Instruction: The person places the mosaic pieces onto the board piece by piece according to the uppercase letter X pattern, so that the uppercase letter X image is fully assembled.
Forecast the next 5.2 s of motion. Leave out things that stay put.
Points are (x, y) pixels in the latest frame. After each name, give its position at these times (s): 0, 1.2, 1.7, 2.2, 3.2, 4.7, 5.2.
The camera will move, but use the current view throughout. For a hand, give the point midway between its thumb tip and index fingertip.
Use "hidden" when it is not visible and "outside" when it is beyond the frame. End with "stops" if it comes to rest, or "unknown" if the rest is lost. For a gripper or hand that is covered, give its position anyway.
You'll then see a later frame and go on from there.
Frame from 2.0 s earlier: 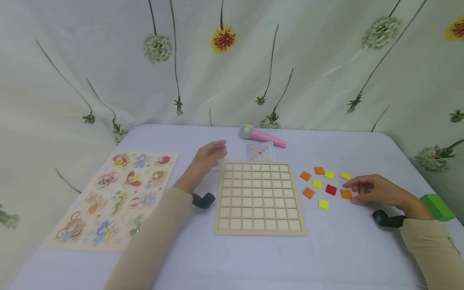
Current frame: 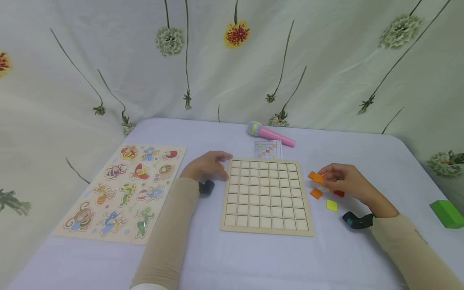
orange square tile: (315, 176) (283, 168) (268, 168) (256, 170) (245, 171) stops
right hand: (310, 178) (275, 168) (261, 169) (248, 169) (238, 172) (278, 169) (306, 181)

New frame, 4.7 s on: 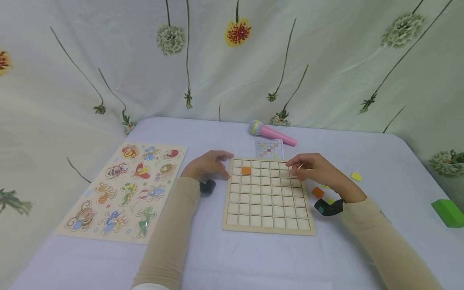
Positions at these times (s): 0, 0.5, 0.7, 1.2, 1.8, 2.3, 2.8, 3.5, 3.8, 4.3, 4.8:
yellow square tile: (331, 201) (331, 201) (331, 201) (331, 201) (331, 202) (326, 187) (310, 175) (292, 172) (288, 172) stops
right hand: (279, 169) (307, 181) (318, 189) (326, 201) (325, 201) (319, 189) (303, 177) (285, 172) (281, 171) stops

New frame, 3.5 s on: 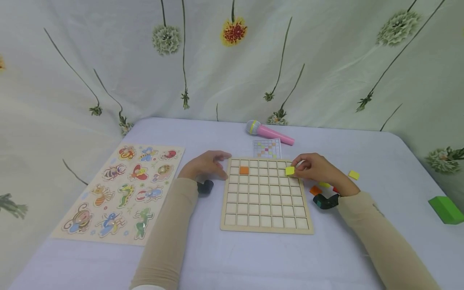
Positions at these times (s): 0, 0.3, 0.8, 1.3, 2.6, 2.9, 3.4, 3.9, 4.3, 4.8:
orange square tile: (315, 191) (315, 191) (315, 191) (315, 191) (315, 191) (316, 191) (315, 189) (306, 179) (295, 177) (283, 174)
right hand: (283, 171) (279, 171) (276, 172) (277, 172) (308, 188) (309, 191) (309, 189) (298, 180) (288, 178) (275, 175)

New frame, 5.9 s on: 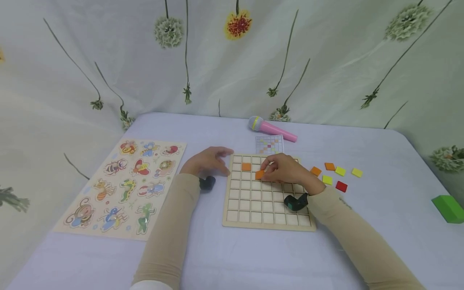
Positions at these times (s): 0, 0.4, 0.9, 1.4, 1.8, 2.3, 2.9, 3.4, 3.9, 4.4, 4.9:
yellow square tile: (327, 180) (327, 180) (327, 180) (327, 180) (327, 180) (327, 180) (327, 180) (326, 180) (321, 182) (309, 174) (295, 170)
right hand: (253, 175) (250, 176) (251, 176) (262, 170) (278, 167) (303, 163) (319, 176) (316, 180) (315, 183) (301, 175) (288, 171)

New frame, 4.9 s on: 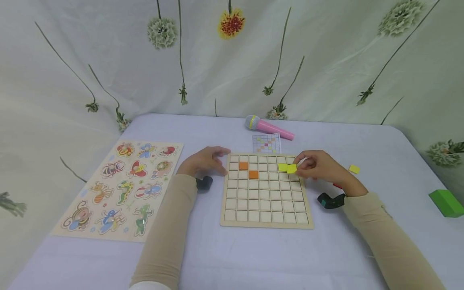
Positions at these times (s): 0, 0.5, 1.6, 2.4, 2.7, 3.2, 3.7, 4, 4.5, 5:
yellow square tile: (291, 168) (280, 172) (273, 175) stops
red square tile: (336, 185) (336, 185) (336, 185) (336, 185) (336, 185) (336, 185) (337, 184) (333, 182) (321, 178) (303, 178)
right hand: (284, 170) (273, 172) (267, 175) (298, 170) (315, 173) (331, 179) (329, 183) (325, 183) (314, 179) (297, 179)

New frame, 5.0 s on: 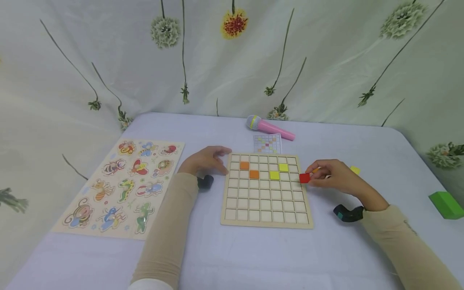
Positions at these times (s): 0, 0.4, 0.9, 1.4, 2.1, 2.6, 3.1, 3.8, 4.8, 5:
red square tile: (304, 178) (291, 178) (277, 182) (268, 183) stops
right hand: (298, 179) (284, 180) (270, 183) (262, 184) (259, 185) (271, 175) (303, 155) (341, 153) (347, 167) (347, 169)

